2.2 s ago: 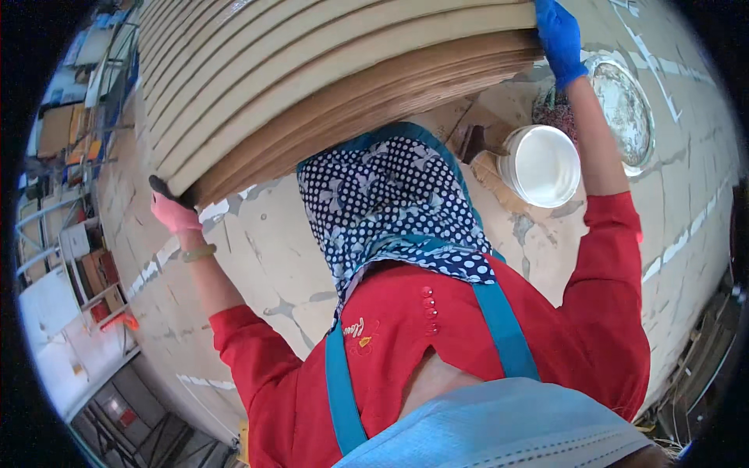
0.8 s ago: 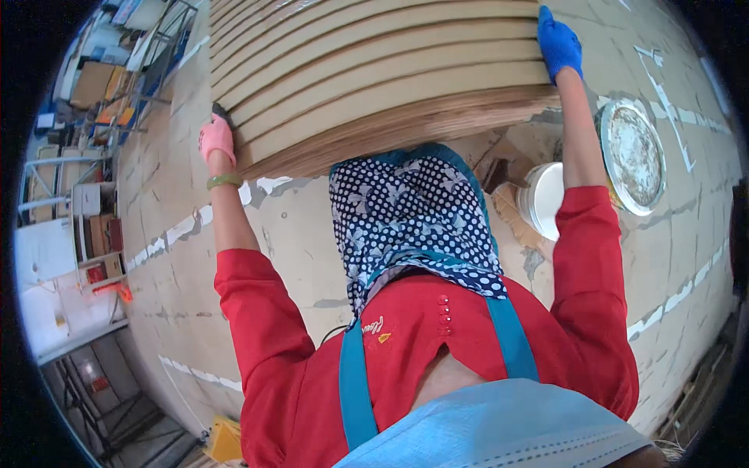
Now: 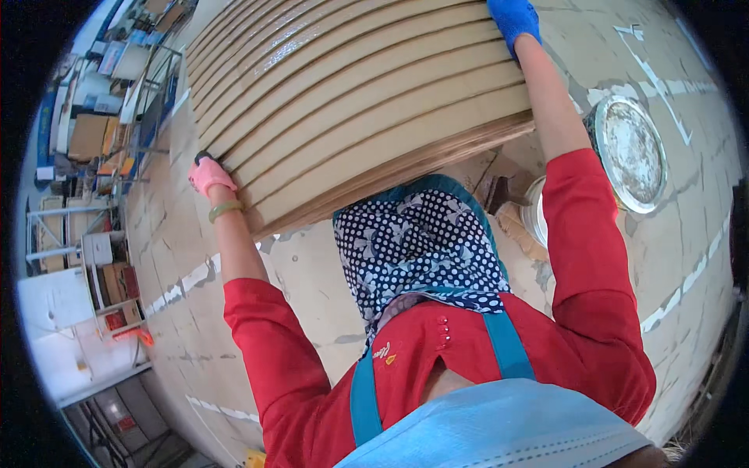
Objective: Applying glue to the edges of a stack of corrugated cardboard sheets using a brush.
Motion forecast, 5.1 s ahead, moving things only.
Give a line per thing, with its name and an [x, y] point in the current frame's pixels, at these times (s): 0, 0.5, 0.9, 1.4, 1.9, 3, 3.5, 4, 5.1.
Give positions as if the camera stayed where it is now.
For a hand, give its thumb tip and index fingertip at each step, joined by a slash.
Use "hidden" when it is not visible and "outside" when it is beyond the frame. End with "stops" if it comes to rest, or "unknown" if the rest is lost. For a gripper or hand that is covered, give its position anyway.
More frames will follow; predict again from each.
stack of corrugated cardboard sheets: [345, 88] [343, 90] [350, 87] [352, 92] [354, 107] [356, 128] [364, 121] [357, 118] [364, 125]
left hand: [202, 154]/[204, 154] [197, 144]/[195, 140] [198, 145]/[199, 146] [198, 178]/[212, 187] [216, 215]/[204, 217] [204, 200]/[207, 201] [215, 207]/[218, 227] [200, 217]/[206, 210] [209, 201]/[214, 204]
right hand: outside/[502, 2] outside outside outside/[526, 3] [541, 56]/[562, 70] [548, 36]/[546, 50] [540, 56]/[563, 71] [562, 58]/[555, 55] [541, 38]/[545, 44]

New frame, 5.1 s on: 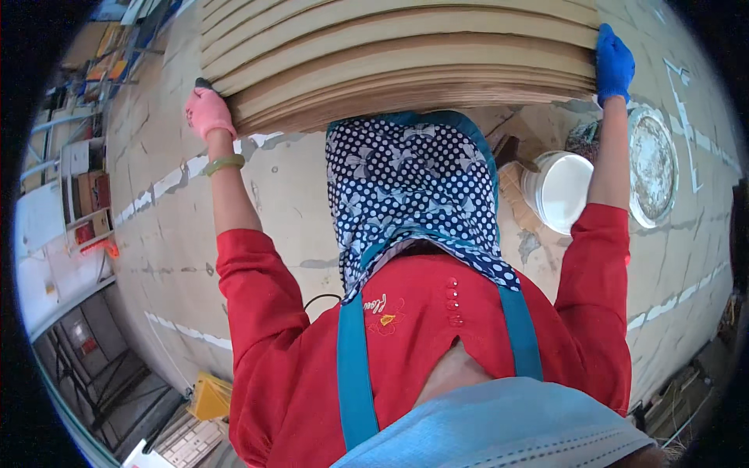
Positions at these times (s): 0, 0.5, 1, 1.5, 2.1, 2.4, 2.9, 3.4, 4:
stack of corrugated cardboard sheets: [392, 41] [373, 26] [387, 7] outside stops
wide wooden-handled glue brush: [508, 151] [508, 151] [508, 151] [508, 151] [513, 157] [510, 166] [583, 208] [566, 189] [596, 217]
left hand: [200, 87]/[205, 93] [194, 83]/[201, 88] [201, 74]/[206, 77] [226, 11]/[210, 35] [238, 0]/[218, 23] [226, 12]/[208, 35] [223, 9]/[209, 31] unknown
right hand: [607, 30]/[607, 37] outside/[569, 8] [593, 7]/[593, 17] [512, 179]/[515, 174] [525, 153]/[524, 146] [515, 165]/[514, 162] [589, 219]/[588, 213] [568, 187]/[569, 185] [599, 237]/[594, 227]

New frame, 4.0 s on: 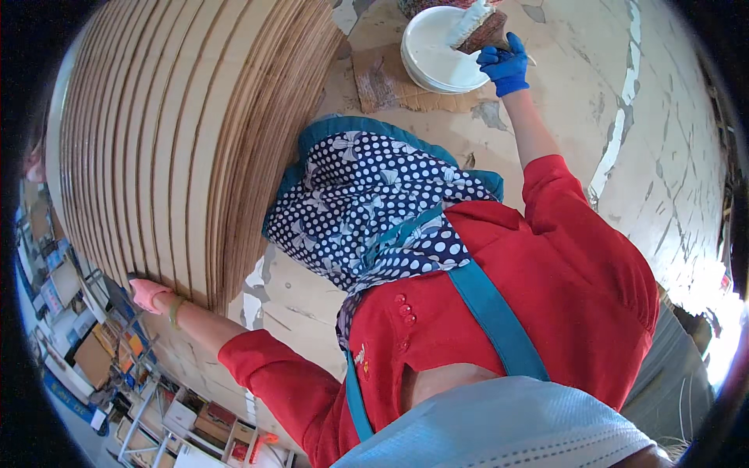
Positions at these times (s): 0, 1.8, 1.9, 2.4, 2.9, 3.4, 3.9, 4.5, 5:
wide wooden-handled glue brush: [486, 32] [150, 105] [152, 103] [117, 85] [105, 65] [127, 78] [169, 94] [155, 130] [116, 75]
left hand: [131, 279]/[144, 291] [113, 255]/[121, 266] [114, 256]/[121, 268] [114, 254]/[121, 266] [112, 253]/[118, 263] [117, 261]/[126, 270] [120, 265]/[128, 274] [118, 257]/[125, 268] [117, 255]/[124, 267]
right hand: [512, 40]/[497, 39] [110, 110]/[129, 87] [114, 108]/[134, 85] [83, 99]/[102, 78] unknown

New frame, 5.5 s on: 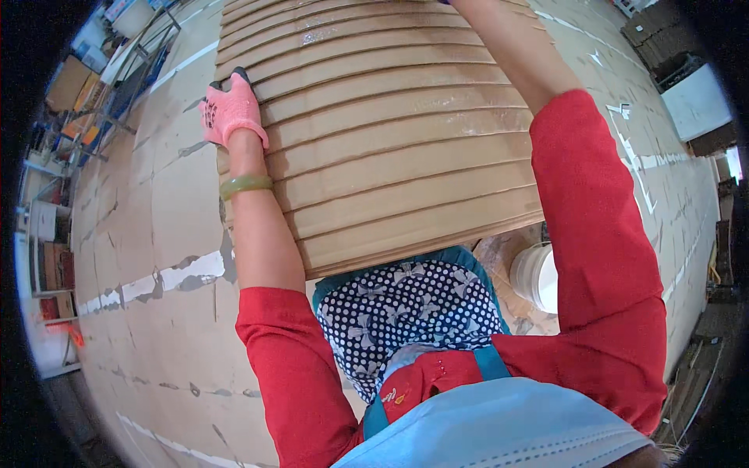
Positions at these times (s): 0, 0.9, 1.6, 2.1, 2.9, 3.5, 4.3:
wide wooden-handled glue brush: [423, 38] [357, 94] [315, 11] [369, 79] [451, 94] [511, 113] [609, 189]
left hand: [234, 74]/[211, 89] [226, 85]/[208, 102] [229, 79]/[212, 97] [221, 89]/[204, 107] [221, 81]/[215, 95] [215, 84]/[211, 97] [211, 84]/[202, 103]
right hand: outside [316, 37]/[330, 44] outside [353, 27]/[364, 32] outside [527, 82]/[519, 83] [631, 201]/[629, 186]

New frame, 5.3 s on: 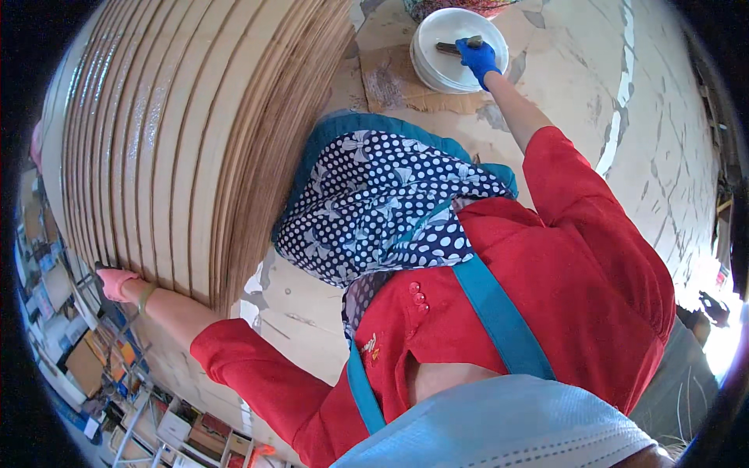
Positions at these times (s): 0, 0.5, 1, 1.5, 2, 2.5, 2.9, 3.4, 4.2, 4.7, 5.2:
wide wooden-handled glue brush: [459, 47] [501, 32] [482, 44] [482, 8] [131, 181] [156, 257] hidden hidden hidden hidden [124, 257]
left hand: [102, 263]/[115, 280] [100, 263]/[116, 280] [99, 258]/[114, 271] [99, 258]/[116, 272] [100, 262]/[113, 265] stops
right hand: [456, 41]/[459, 45] [520, 38]/[513, 38] [476, 60]/[471, 50] [484, 42]/[475, 28] [127, 168]/[124, 157] [127, 262]/[139, 240] [71, 217]/[83, 200] [54, 210]/[63, 194] [64, 229]/[69, 208] [71, 246]/[76, 224] [102, 270]/[107, 245]

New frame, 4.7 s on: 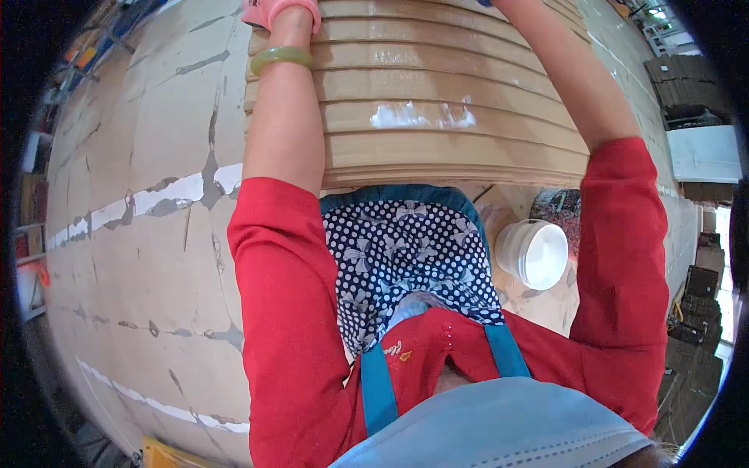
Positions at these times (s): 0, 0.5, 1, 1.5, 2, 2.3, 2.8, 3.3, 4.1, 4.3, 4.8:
wide wooden-handled glue brush: hidden [413, 34] [429, 126] [447, 97] [511, 86] [480, 32] hidden hidden hidden [554, 98] [580, 117]
right hand: outside outside/[428, 8] [437, 92]/[438, 93] [448, 56]/[444, 62] [503, 37]/[502, 48] outside outside outside outside [583, 78]/[573, 75] [613, 98]/[602, 104]

